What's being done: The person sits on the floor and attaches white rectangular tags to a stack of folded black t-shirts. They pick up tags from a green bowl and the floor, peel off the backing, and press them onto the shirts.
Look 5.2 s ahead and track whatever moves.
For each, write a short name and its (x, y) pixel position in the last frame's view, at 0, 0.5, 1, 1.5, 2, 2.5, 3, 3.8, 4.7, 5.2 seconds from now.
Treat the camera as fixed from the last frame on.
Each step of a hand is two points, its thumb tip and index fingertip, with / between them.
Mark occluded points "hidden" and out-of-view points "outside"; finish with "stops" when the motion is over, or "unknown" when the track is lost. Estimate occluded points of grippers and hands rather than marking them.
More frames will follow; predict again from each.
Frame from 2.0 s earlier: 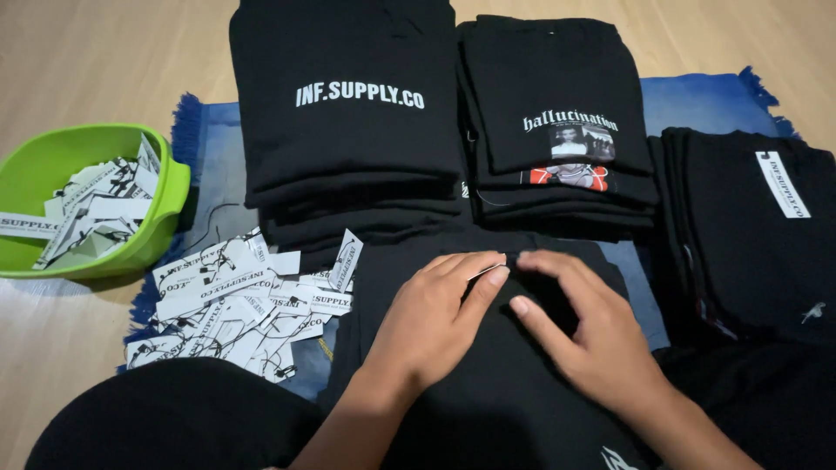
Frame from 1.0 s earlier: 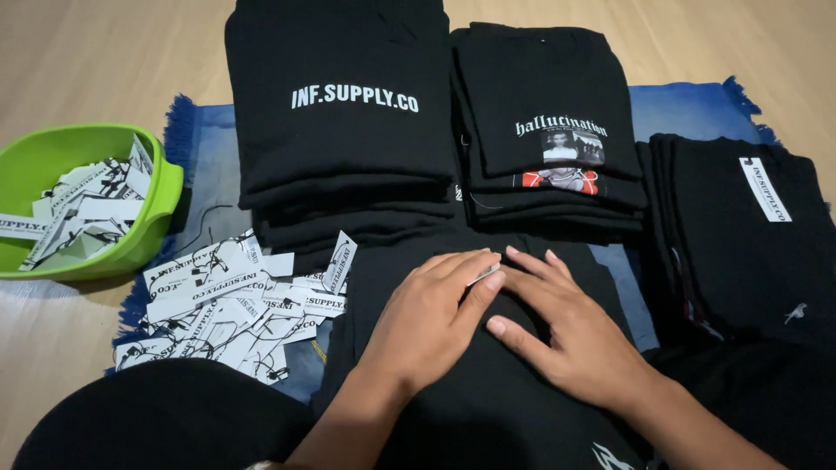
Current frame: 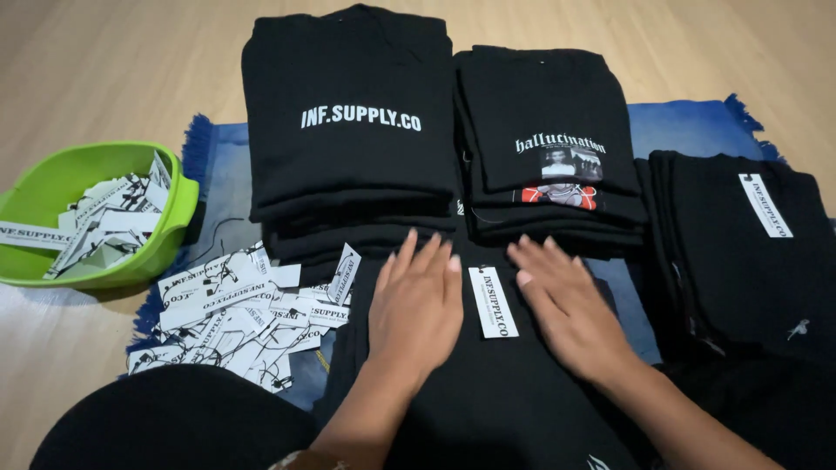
white INF.SUPPLY.CO tag: (492, 302) (492, 302) (492, 302) (492, 302) (495, 310) (489, 302) (490, 293) (492, 278) hidden hidden
left hand: (455, 257)/(445, 247) (419, 284)/(401, 250) (466, 280)/(429, 250) (484, 274)/(488, 256) (499, 294)/(492, 281) (527, 327)/(490, 267) (475, 272)/(485, 270) (492, 285)/(490, 276) (481, 276)/(488, 273) (481, 279)/(485, 274)
right hand: (525, 278)/(512, 253) (552, 299)/(549, 262) (535, 291)/(543, 263) (535, 293)/(505, 286) (525, 311)/(508, 287) (523, 310)/(508, 292) (494, 335)/(480, 282) (501, 327)/(494, 293) (494, 337)/(481, 298) (481, 321)/(487, 312)

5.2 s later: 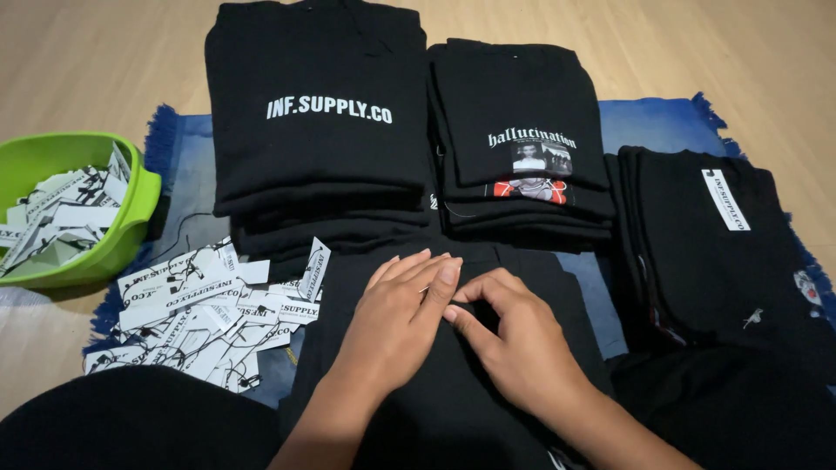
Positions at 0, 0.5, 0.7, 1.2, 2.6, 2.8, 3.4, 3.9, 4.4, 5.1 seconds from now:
white INF.SUPPLY.CO tag: hidden hidden hidden (451, 302) (457, 295) (457, 295) (457, 295) (456, 298) (460, 298) (470, 295)
left hand: (452, 273)/(458, 268) (451, 274)/(459, 271) (450, 273)/(460, 270) (459, 297)/(457, 269) (363, 258)/(378, 252) (362, 259)/(377, 248) (351, 264)/(319, 242) (373, 269)/(325, 272) (374, 267)/(364, 247) (378, 273)/(360, 282)
right hand: (454, 316)/(461, 307) (453, 318)/(451, 298) (454, 314)/(451, 300) (507, 311)/(502, 281) (542, 272)/(545, 250) (545, 270)/(570, 244) (543, 276)/(581, 256) (539, 283)/(561, 269) (554, 287)/(548, 257) (566, 280)/(565, 285)

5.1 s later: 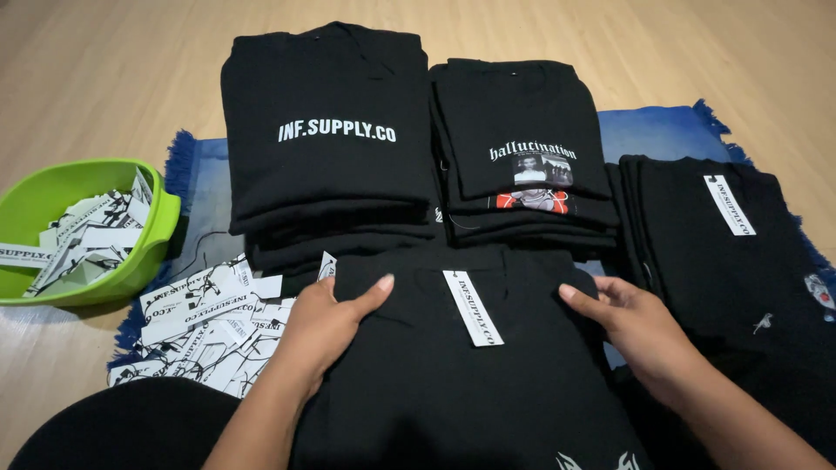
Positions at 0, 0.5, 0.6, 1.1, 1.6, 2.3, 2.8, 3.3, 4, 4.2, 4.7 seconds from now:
white INF.SUPPLY.CO tag: (473, 308) (475, 292) (476, 293) (480, 294) (466, 304) (448, 282) (451, 271) (451, 287) (449, 289) (451, 266) (453, 268)
left hand: (383, 288)/(367, 297) (403, 292)/(346, 286) (400, 294)/(343, 279) (476, 276)/(446, 243) (531, 336)/(462, 287) (465, 292)/(450, 277) (460, 288)/(451, 272) (470, 295)/(453, 275) (468, 303)/(456, 279) (452, 287)/(452, 275) (447, 283)/(446, 274)
right hand: (568, 292)/(568, 297) (547, 296)/(589, 265) (543, 307)/(580, 273) (524, 302)/(512, 271) (505, 316)/(478, 304) (497, 311)/(470, 280) (495, 313)/(460, 292) (496, 319)/(476, 298) (474, 317)/(485, 293) (453, 323)/(464, 292) (455, 317)/(466, 310)

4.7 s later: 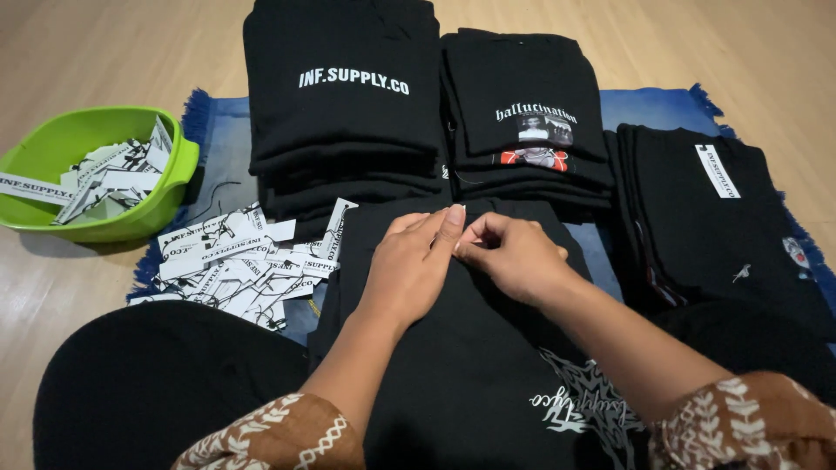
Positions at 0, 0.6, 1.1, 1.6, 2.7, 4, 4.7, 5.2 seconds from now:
white INF.SUPPLY.CO tag: (460, 210) (459, 241) (463, 240) (463, 240) (463, 240) (468, 235) stops
left hand: (457, 209)/(454, 216) (463, 236)/(443, 191) (421, 209)/(410, 199) (420, 212)/(392, 208) (404, 213)/(377, 213) (385, 239)/(344, 247) (389, 231)/(366, 242) (385, 243)/(342, 245)
right hand: (459, 256)/(470, 253) (490, 244)/(476, 221) (491, 246)/(504, 211) (488, 223)/(527, 214) (549, 239)/(591, 242) (564, 240)/(597, 229) (536, 241)/(552, 227) (561, 246)/(578, 246)

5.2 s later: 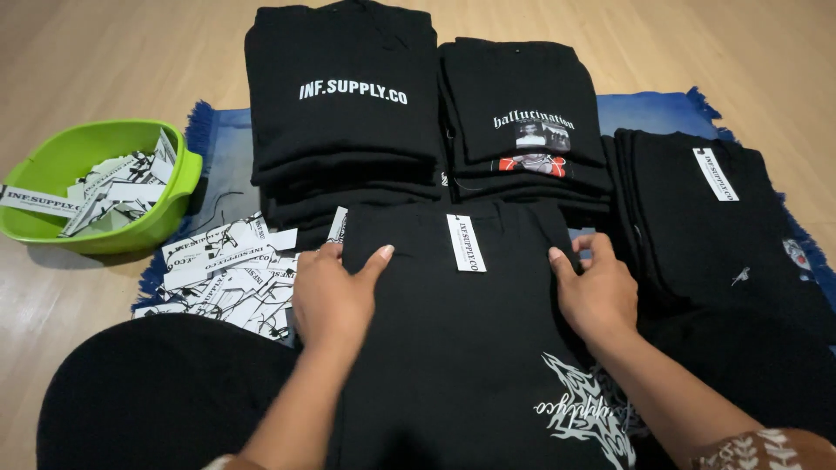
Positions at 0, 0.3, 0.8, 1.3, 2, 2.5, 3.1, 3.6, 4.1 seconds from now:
folded black t-shirt with white spiky logo: (464, 347) (466, 348) (470, 347) (467, 363) (461, 370) stops
white INF.SUPPLY.CO tag: (465, 243) (467, 243) (467, 242) (464, 253) (463, 265) (456, 269) (437, 236) (447, 245) (450, 258)
left hand: (382, 253)/(339, 255) (383, 256)/(343, 273) (399, 257)/(356, 276) (391, 278)/(342, 276) (466, 237)/(456, 215) (501, 325)/(451, 244) (440, 234)/(447, 242) (457, 250)/(449, 234) (421, 281)/(461, 237)
right hand: (558, 252)/(576, 252) (549, 251)/(582, 268) (538, 259)/(582, 275) (543, 280)/(583, 296) (487, 255)/(474, 237) (490, 274)/(473, 254) (491, 262)/(472, 240) (494, 273)/(467, 241) (493, 272)/(469, 244)

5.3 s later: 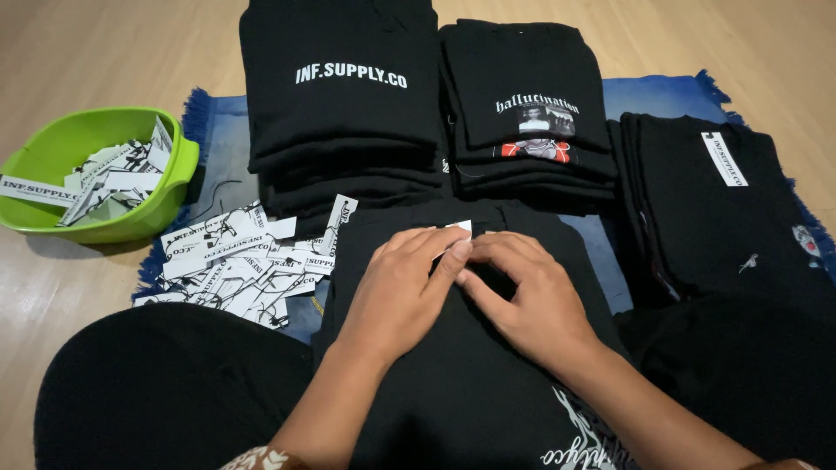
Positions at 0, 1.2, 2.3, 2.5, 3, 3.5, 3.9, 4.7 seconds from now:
left hand: (466, 248)/(463, 237) (460, 243)/(463, 236) (455, 238)/(462, 236) (458, 240)/(463, 237) (460, 241)/(463, 238) (462, 243)/(464, 237) (459, 237)/(463, 236) (449, 231)/(462, 233)
right hand: (466, 279)/(465, 263) (457, 277)/(461, 277) (439, 291)/(461, 290) (441, 290)/(471, 295) (445, 293)/(459, 285) (452, 288)/(461, 277) (471, 274)/(477, 251) (477, 266)/(457, 245)

